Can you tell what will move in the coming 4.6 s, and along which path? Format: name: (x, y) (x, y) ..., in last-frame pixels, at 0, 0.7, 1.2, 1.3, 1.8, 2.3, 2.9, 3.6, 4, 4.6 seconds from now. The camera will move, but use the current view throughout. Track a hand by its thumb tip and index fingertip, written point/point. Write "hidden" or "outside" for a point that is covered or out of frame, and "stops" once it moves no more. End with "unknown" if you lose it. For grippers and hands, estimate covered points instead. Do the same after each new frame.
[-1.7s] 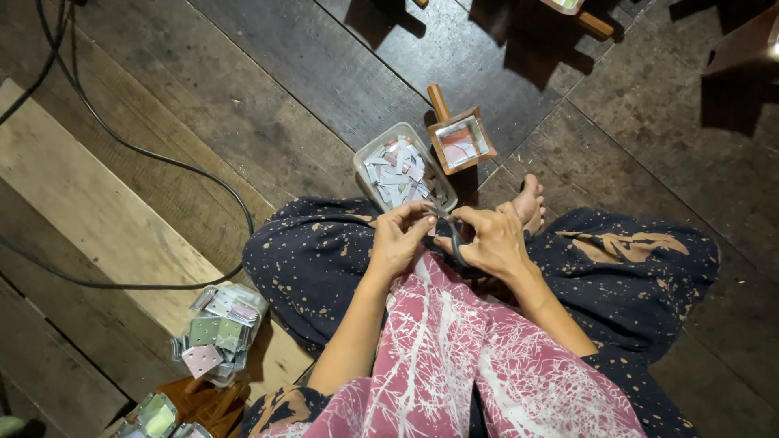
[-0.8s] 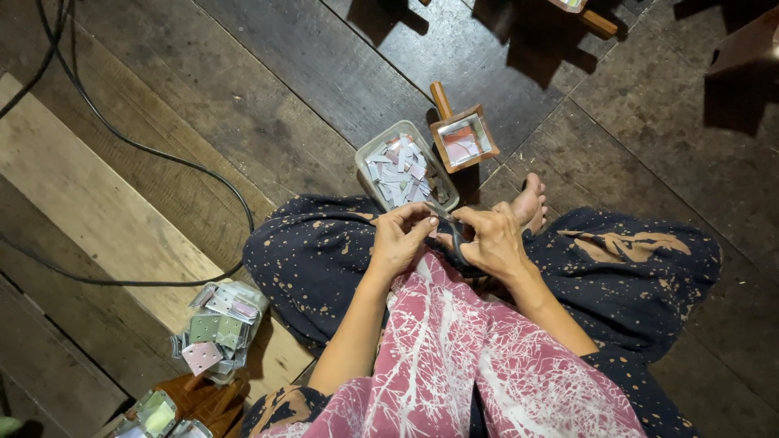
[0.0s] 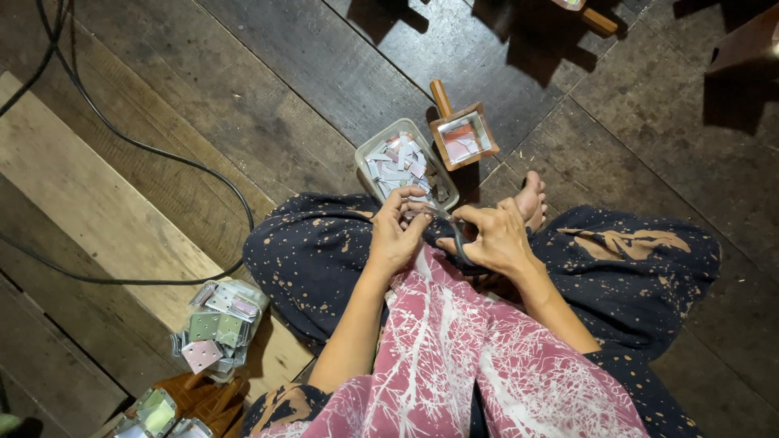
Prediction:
black-handled scissors: (453, 229) (453, 228) (457, 232) (457, 230) (451, 228) (453, 229) (461, 226) (457, 229) (458, 226) (496, 210)
small white paper strip: (428, 211) (428, 211) (427, 206) (424, 205) (429, 211) (430, 212) (437, 210) (435, 215) (436, 214) (490, 122)
left hand: (427, 216)/(422, 194) (428, 219)/(424, 198) (420, 207)/(412, 198) (420, 206)/(414, 197) (432, 218)/(422, 196) (432, 220)/(421, 202) (435, 214)/(417, 192) (434, 224)/(426, 199) (437, 221)/(425, 198) (461, 143)/(467, 119)
right hand: (442, 242)/(454, 220) (442, 240)/(454, 222) (435, 241)/(443, 231) (437, 239)/(445, 229) (453, 240)/(452, 218) (471, 242)/(452, 217) (452, 237)/(459, 218) (450, 241)/(459, 219) (458, 236)/(463, 219) (478, 211)/(494, 199)

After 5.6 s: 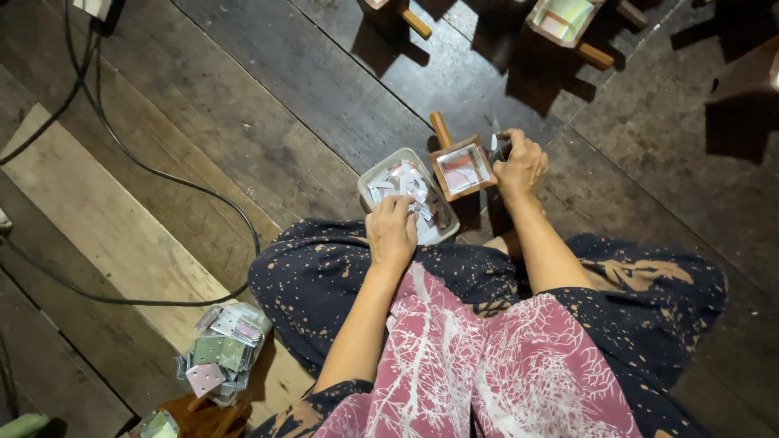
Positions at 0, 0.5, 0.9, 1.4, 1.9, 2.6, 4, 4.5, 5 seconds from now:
black-handled scissors: (500, 144) (526, 166) (485, 187) (462, 232) (480, 230) (476, 230) (463, 240) (455, 242) (451, 239)
small pale paper piece: hidden hidden hidden hidden hidden (432, 215) (445, 223) (439, 218) (436, 223)
left hand: (414, 217)/(414, 201) (395, 208)/(396, 200) (398, 208)/(398, 199) (412, 218)/(416, 201) (407, 209)/(408, 203) (436, 224)/(433, 220) (446, 227)/(438, 206) (440, 221)/(430, 200) (440, 227)/(432, 203)
right hand: (493, 157)/(506, 138) (509, 170)/(520, 155) (463, 191)/(475, 176) (440, 239)/(450, 225) (455, 233)/(468, 220) (463, 242)/(475, 230) (447, 249)/(463, 231) (430, 254)/(446, 231) (435, 258)/(450, 231)

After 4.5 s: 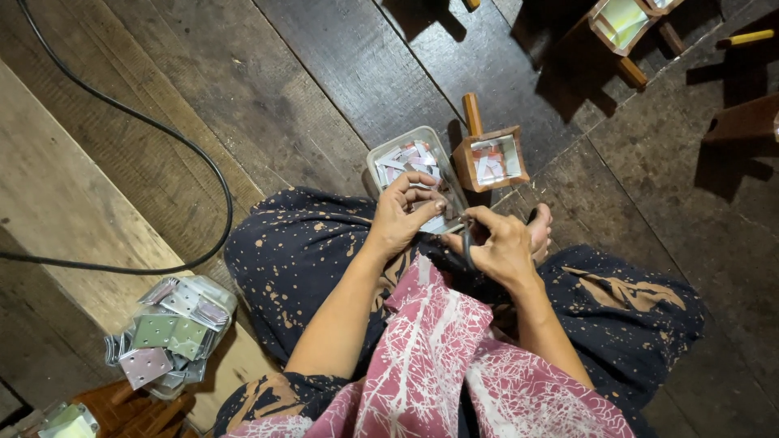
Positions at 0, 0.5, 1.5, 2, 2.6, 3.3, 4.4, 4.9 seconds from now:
black-handled scissors: (465, 230) (459, 226) (461, 230) (460, 229) (460, 227) (469, 224) (471, 228) (497, 220)
small pale paper piece: (443, 202) (441, 207) (437, 196) (440, 201) (446, 212) (447, 208) (452, 213) (483, 167)
left hand: (445, 205)/(435, 181) (445, 212)/(440, 185) (431, 193)/(425, 183) (441, 201)/(438, 183) (440, 216)/(437, 185) (445, 211)/(434, 181) (449, 219)/(446, 189) (484, 179)/(482, 162)
right hand: (436, 239)/(457, 217) (439, 244)/(458, 217) (438, 236)/(448, 226) (440, 236)/(456, 221) (472, 242)/(457, 212) (446, 231)/(458, 213) (457, 242)/(475, 221) (479, 220)/(502, 209)

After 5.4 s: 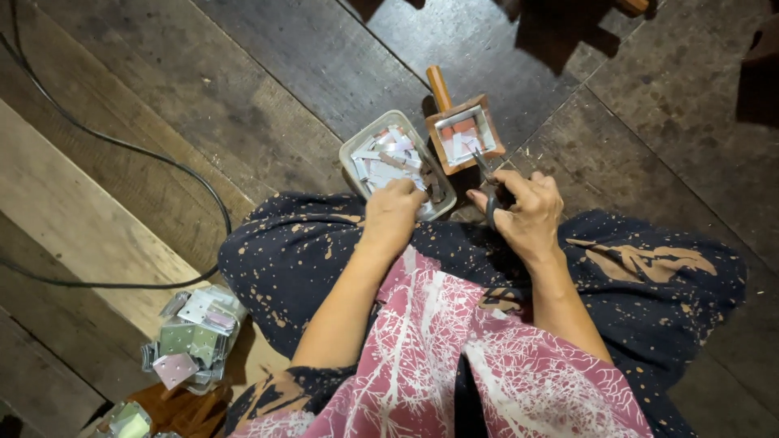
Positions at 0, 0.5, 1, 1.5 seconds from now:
left hand: (414, 199)/(422, 199) (414, 198)/(417, 197) (377, 199)/(385, 195) (413, 203)/(411, 203)

